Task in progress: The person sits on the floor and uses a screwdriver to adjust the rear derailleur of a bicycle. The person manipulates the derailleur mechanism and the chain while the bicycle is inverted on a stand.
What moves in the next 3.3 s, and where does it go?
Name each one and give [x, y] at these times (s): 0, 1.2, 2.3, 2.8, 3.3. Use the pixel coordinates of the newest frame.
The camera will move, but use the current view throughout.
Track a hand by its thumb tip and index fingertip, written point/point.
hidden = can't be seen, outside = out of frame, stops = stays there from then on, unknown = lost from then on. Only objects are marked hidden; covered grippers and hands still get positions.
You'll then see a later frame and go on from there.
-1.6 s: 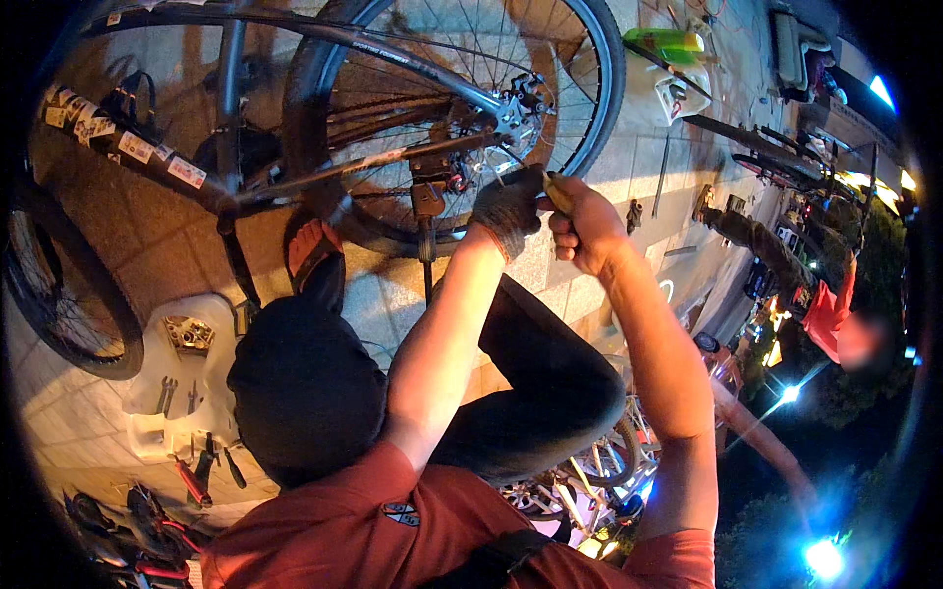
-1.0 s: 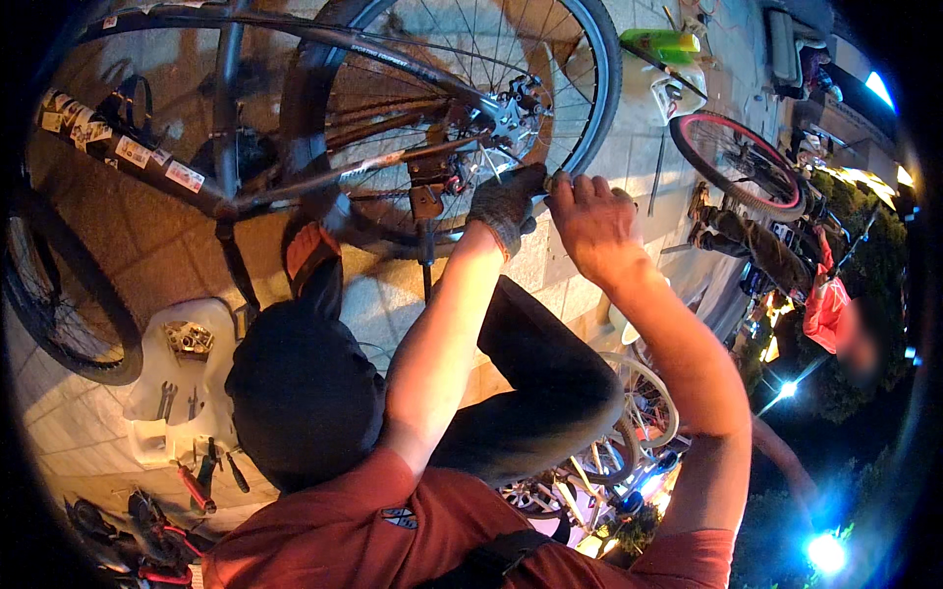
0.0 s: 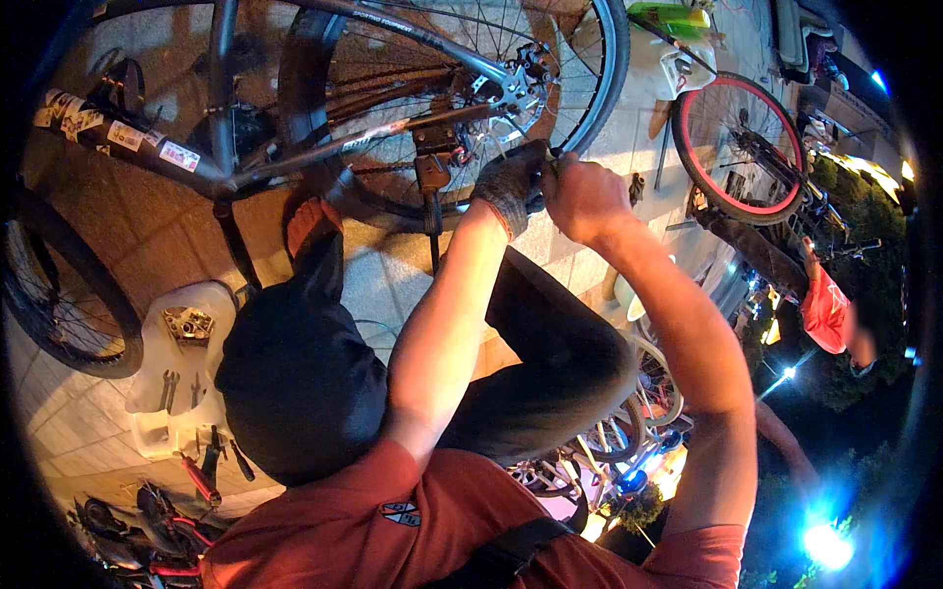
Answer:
yellow-handled screwdriver: [550, 159] [568, 244] [573, 252] [477, 293] [520, 240]
left hand: [536, 144]/[548, 154] [426, 190]/[420, 186] [494, 194]/[489, 184] [459, 167]/[447, 163] [535, 201]/[543, 198]
right hand: [549, 177]/[570, 178] [573, 261]/[575, 267] [580, 267]/[583, 272] [486, 306]/[494, 294] [510, 252]/[503, 257]

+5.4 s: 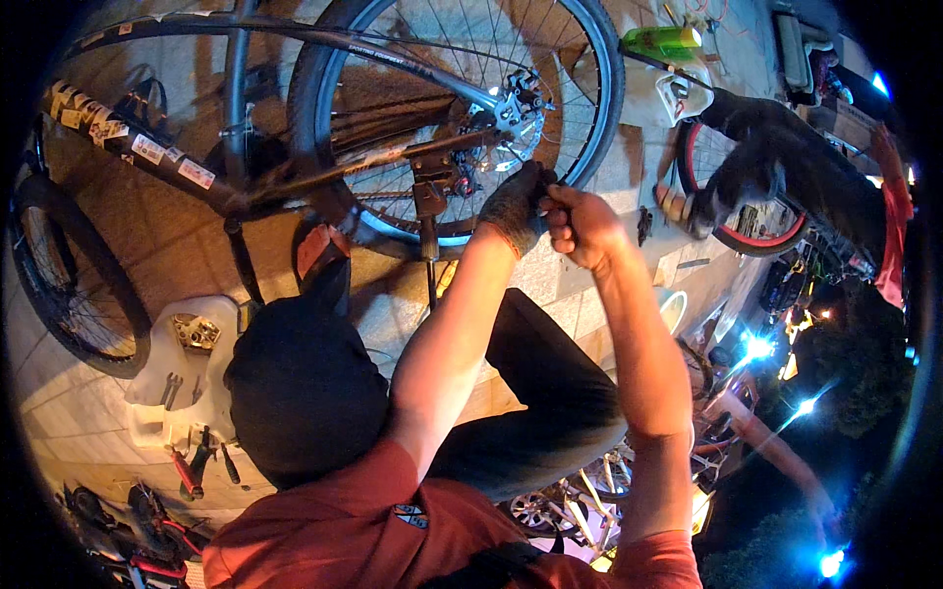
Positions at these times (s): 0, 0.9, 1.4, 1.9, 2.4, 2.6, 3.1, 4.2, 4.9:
yellow-handled screwdriver: [548, 187] [552, 177] [553, 184] [547, 181] [544, 180] [546, 183] [549, 181] hidden [564, 237]
left hand: [539, 166]/[550, 178] [541, 162]/[553, 177] [537, 158]/[545, 172] [537, 157]/[544, 176] [537, 160]/[546, 169] [534, 158]/[545, 169] [539, 164]/[549, 178] [469, 213]/[463, 197] [469, 216]/[463, 193]
right hand: [552, 188]/[546, 210] [562, 168]/[554, 189] [557, 188]/[577, 200] [554, 176]/[566, 194] [546, 183]/[551, 211] [544, 185]/[561, 204] [552, 180]/[554, 199] [565, 251]/[561, 249] [570, 244]/[573, 259]

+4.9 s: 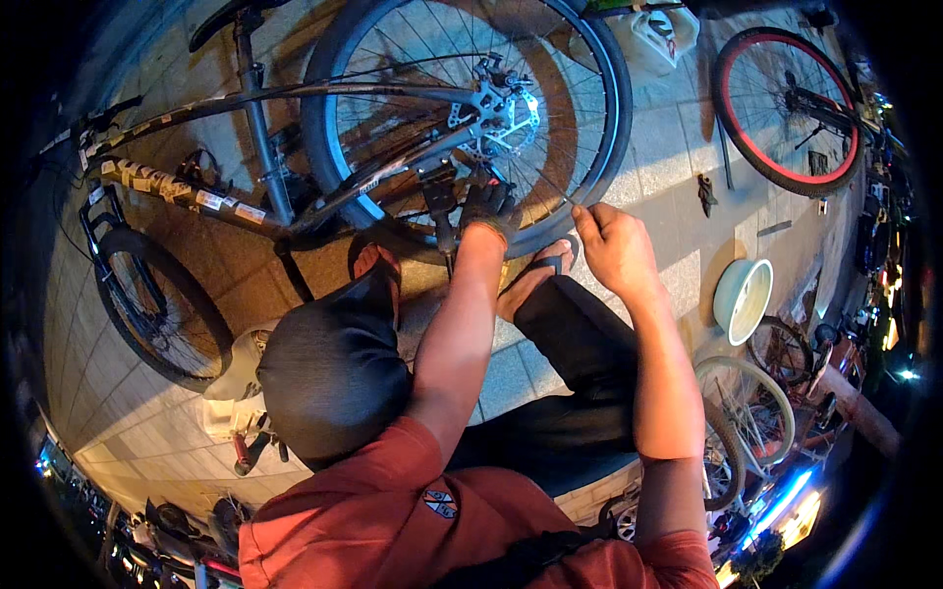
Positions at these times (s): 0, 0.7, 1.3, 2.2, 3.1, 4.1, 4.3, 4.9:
yellow-handled screwdriver: [573, 205] [548, 180] [546, 172] [543, 162] [550, 174] [506, 265] [500, 276] [492, 281]
left hand: [512, 217]/[505, 197] [500, 193]/[507, 190] [499, 181]/[517, 187] [543, 186]/[543, 168] [527, 154]/[543, 162] [495, 195]/[497, 203] stops
right hand: [578, 210]/[591, 227] [550, 177]/[557, 181] [547, 170]/[558, 182] [548, 176]/[542, 168] [544, 168]/[564, 177] [475, 293]/[488, 287] [482, 303]/[492, 290] [471, 295]/[489, 287]

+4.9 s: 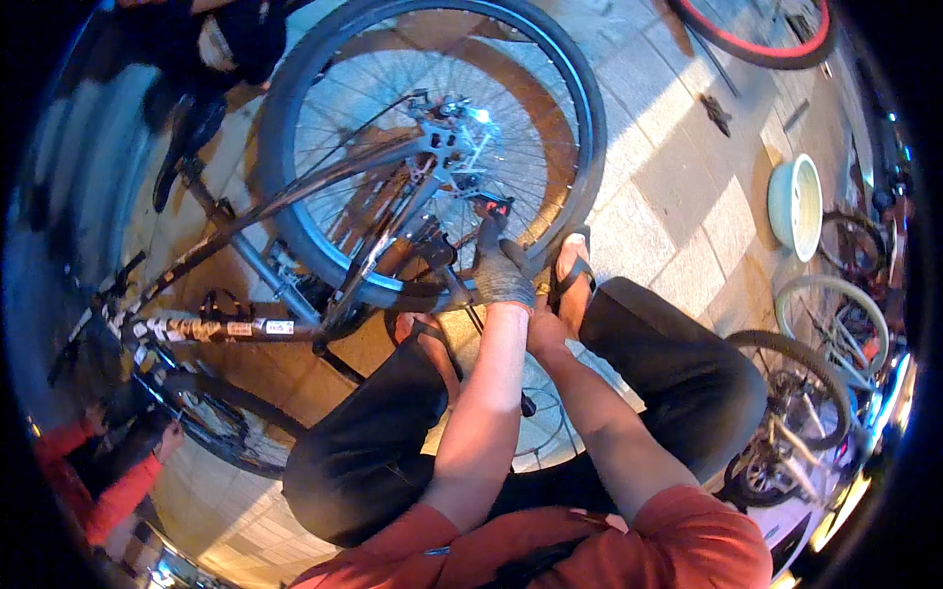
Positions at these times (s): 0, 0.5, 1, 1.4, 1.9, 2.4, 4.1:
yellow-handled screwdriver: [541, 299] [574, 238] [529, 186] [537, 181] [546, 179] [515, 174] [522, 163]
left hand: [494, 223]/[500, 227] [516, 200]/[532, 214] [513, 182]/[533, 175] [526, 181]/[539, 171] [556, 196]/[545, 174] [512, 177]/[531, 164] [516, 163]/[529, 154]
right hand: [523, 320]/[540, 306] [571, 266]/[578, 253] [535, 205]/[539, 184] [536, 190]/[543, 173] [541, 186]/[547, 172] [529, 192]/[506, 176] [531, 186]/[534, 173]

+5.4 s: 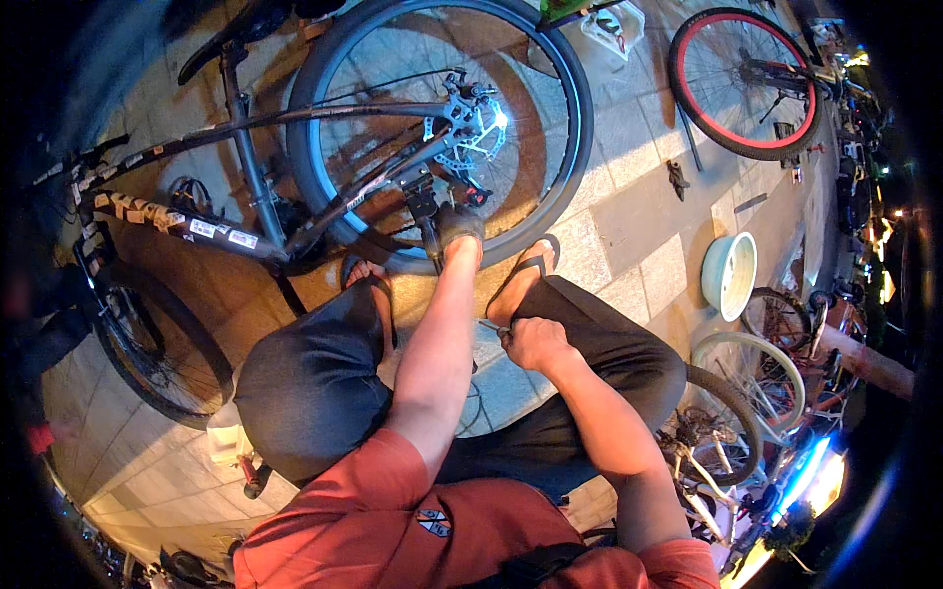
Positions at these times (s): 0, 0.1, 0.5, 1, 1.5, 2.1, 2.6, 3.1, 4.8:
yellow-handled screwdriver: [504, 333] [492, 330] [496, 333] [503, 317] [518, 282] [541, 237] [541, 200] [537, 175] [514, 159]
left hand: [465, 205]/[459, 212] [461, 204]/[457, 211] [473, 208]/[454, 202] [469, 222]/[463, 218] [479, 229]/[472, 224] [480, 218]/[473, 214] [498, 168]/[507, 162] [516, 160]/[524, 160] [507, 153]/[521, 163]
right hand: [505, 337]/[522, 339] [493, 336]/[510, 337] [501, 351]/[502, 349] [499, 320]/[505, 309] [506, 296]/[513, 289] [536, 240]/[543, 238] [534, 207]/[545, 207] [527, 178]/[542, 186] [512, 155]/[529, 174]

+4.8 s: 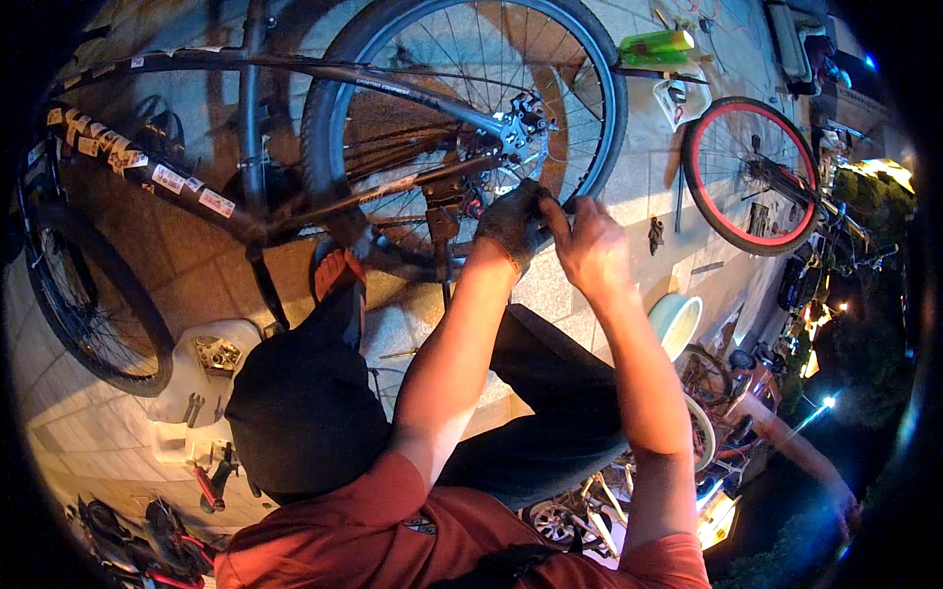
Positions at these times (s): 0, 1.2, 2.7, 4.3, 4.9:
left hand: [541, 190]/[550, 205] [536, 185]/[546, 198] [543, 187]/[548, 199] [521, 179]/[533, 196] [529, 179]/[537, 195]
right hand: [553, 201]/[559, 223] [552, 206]/[573, 212] [550, 195]/[562, 205] [537, 191]/[525, 219] [542, 189]/[537, 216]

